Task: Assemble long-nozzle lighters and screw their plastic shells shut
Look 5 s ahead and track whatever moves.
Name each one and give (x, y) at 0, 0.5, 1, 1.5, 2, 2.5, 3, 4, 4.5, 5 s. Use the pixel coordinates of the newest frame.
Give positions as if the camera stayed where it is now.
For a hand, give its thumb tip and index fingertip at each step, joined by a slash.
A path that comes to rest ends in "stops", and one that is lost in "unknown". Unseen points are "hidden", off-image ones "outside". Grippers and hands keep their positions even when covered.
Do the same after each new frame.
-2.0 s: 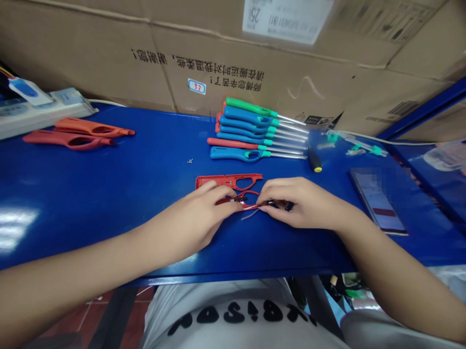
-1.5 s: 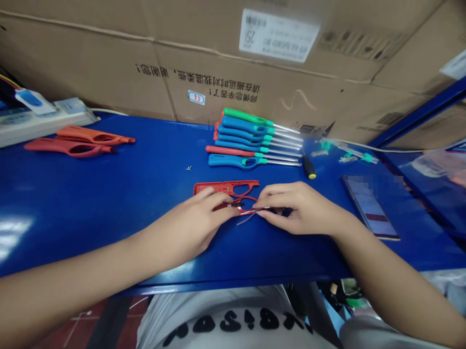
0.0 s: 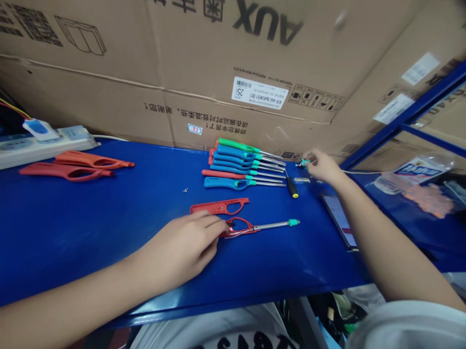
green plastic trigger: (304, 163) (264, 202) (264, 211) (263, 210) (256, 208) (236, 226) (232, 226) (236, 226) stops
left hand: (215, 239)/(229, 236) (221, 237)/(236, 228) (228, 234)/(237, 223) (230, 234)/(237, 222) (228, 235)/(234, 224) (227, 235)/(231, 225) (227, 235)/(229, 226) (229, 236)/(234, 228) (230, 236)/(237, 225) (228, 235)/(238, 228)
right hand: (300, 164)/(298, 161) (264, 201)/(259, 197) (273, 204)/(261, 199) (260, 206)/(259, 209) (262, 214)/(265, 215) (246, 228)/(243, 232) (244, 230)/(242, 233) (315, 170)/(318, 166) (311, 157)/(311, 153) (312, 155)/(314, 156)

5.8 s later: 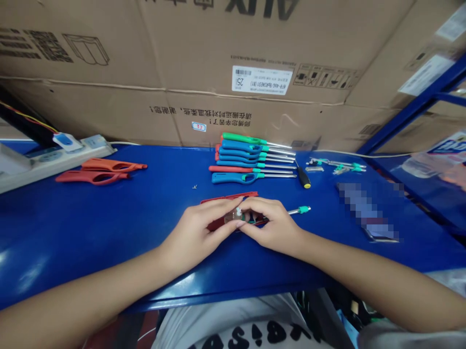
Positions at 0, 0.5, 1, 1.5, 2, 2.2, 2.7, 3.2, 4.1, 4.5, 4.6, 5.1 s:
left hand: (241, 223)/(249, 203) (236, 219)/(244, 208) (242, 223)/(240, 221) (246, 208)/(239, 230) (239, 208)/(238, 211) (241, 216)/(239, 216) (239, 213)/(239, 212) (241, 215)/(238, 214) (241, 216)/(239, 213) (240, 216)/(239, 214) (240, 216)/(239, 214) (242, 218)/(243, 215)
right hand: (238, 222)/(237, 220) (246, 214)/(238, 204) (245, 216)/(240, 215) (252, 215)/(248, 213) (244, 229)/(243, 229) (243, 222)/(246, 220) (247, 219)/(243, 221) (247, 215)/(241, 220) (247, 214)/(241, 217) (247, 214)/(240, 216) (247, 214)/(240, 216) (246, 215)/(243, 221)

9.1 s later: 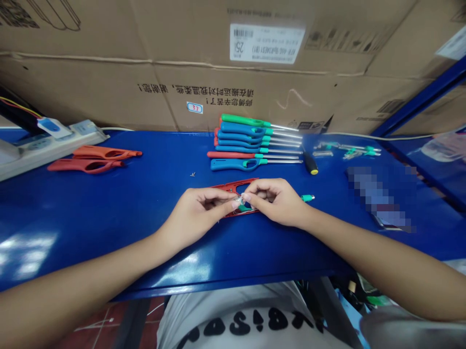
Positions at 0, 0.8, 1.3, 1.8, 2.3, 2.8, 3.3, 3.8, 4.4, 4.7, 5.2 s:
red plastic shell cover: (231, 186) (231, 186) (231, 186) (231, 186) (231, 186) (231, 186) (231, 186) (230, 187) (232, 178) (235, 189) (233, 201)
small clear gas tank: (229, 203) (223, 210) (224, 212) (225, 212) (225, 212) (226, 212) (225, 210) (225, 209) (224, 209) (224, 208) hidden
left hand: (241, 203)/(242, 200) (226, 215)/(228, 213) (223, 214)/(226, 216) (225, 216)/(225, 216) (224, 214)/(226, 216) (224, 215)/(230, 216) (227, 216)/(233, 208) (231, 219)/(246, 212) (231, 211)/(245, 201) (224, 199)/(235, 185) (224, 213)/(232, 198)
right hand: (242, 198)/(246, 203) (246, 189)/(244, 193) (248, 218)/(232, 214) (248, 216)/(231, 214) (249, 218)/(231, 218) (257, 211)/(254, 211) (256, 207)/(255, 208) (259, 190)/(252, 189) (259, 179)/(257, 180) (255, 186)/(248, 183) (249, 208)/(244, 195)

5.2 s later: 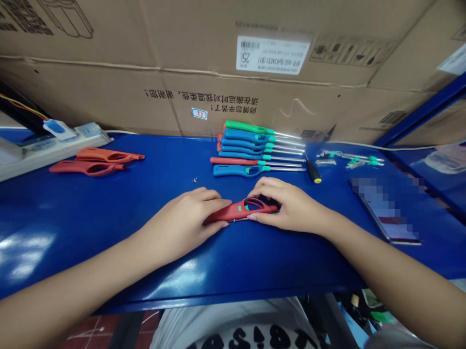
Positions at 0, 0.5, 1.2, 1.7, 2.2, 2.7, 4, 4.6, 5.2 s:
red lighter body with long metal nozzle: (245, 217) (243, 217) (242, 216) (241, 208) (245, 209) (242, 215) (241, 211) (243, 202) (254, 204)
red plastic shell cover: (237, 209) (236, 211) (236, 210) (236, 204) (238, 206) (236, 212) (234, 210) (236, 202) (245, 203)
green plastic trigger: (247, 207) (247, 209) (246, 208) (249, 206) (252, 203) hidden (241, 208) (246, 201) (257, 203)
left hand: (227, 221)/(235, 206) (224, 222)/(231, 211) (223, 220)/(229, 210) (227, 211)/(227, 209) (235, 219)/(231, 205) (234, 220)/(231, 217) (226, 215)/(232, 206) (229, 212)/(235, 194) (227, 214)/(232, 199)
right hand: (252, 217)/(247, 203) (251, 219)/(249, 206) (251, 219)/(248, 205) (252, 211)/(256, 206) (254, 214)/(247, 203) (250, 221)/(243, 204) (264, 206)/(263, 209) (266, 200)/(267, 199) (305, 173)/(306, 162)

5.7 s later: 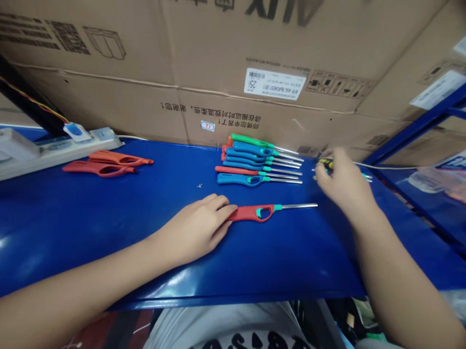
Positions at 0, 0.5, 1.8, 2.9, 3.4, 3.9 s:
red lighter body with long metal nozzle: (255, 213) (239, 224) (240, 223) (255, 218) (262, 216) (262, 216)
red plastic shell cover: (247, 213) (237, 224) (238, 223) (247, 217) (254, 215) (254, 215)
green plastic trigger: (258, 212) hidden hidden (264, 216) (268, 215) (268, 215)
black and yellow screwdriver: (326, 164) (234, 207) (238, 205) (238, 175) (288, 170) (293, 171)
tiny metal screw: hidden hidden (201, 188) (197, 173) (236, 203) (236, 207)
left hand: (229, 220)/(237, 211) (231, 229)/(238, 223) (233, 229)/(239, 222) (233, 228)/(242, 217) (239, 214)/(239, 198) (238, 211)/(239, 212)
right hand: (318, 165)/(319, 156) (238, 214)/(226, 200) (242, 209)/(230, 197) (244, 177)/(236, 171) (295, 156)/(285, 166) (299, 156)/(288, 168)

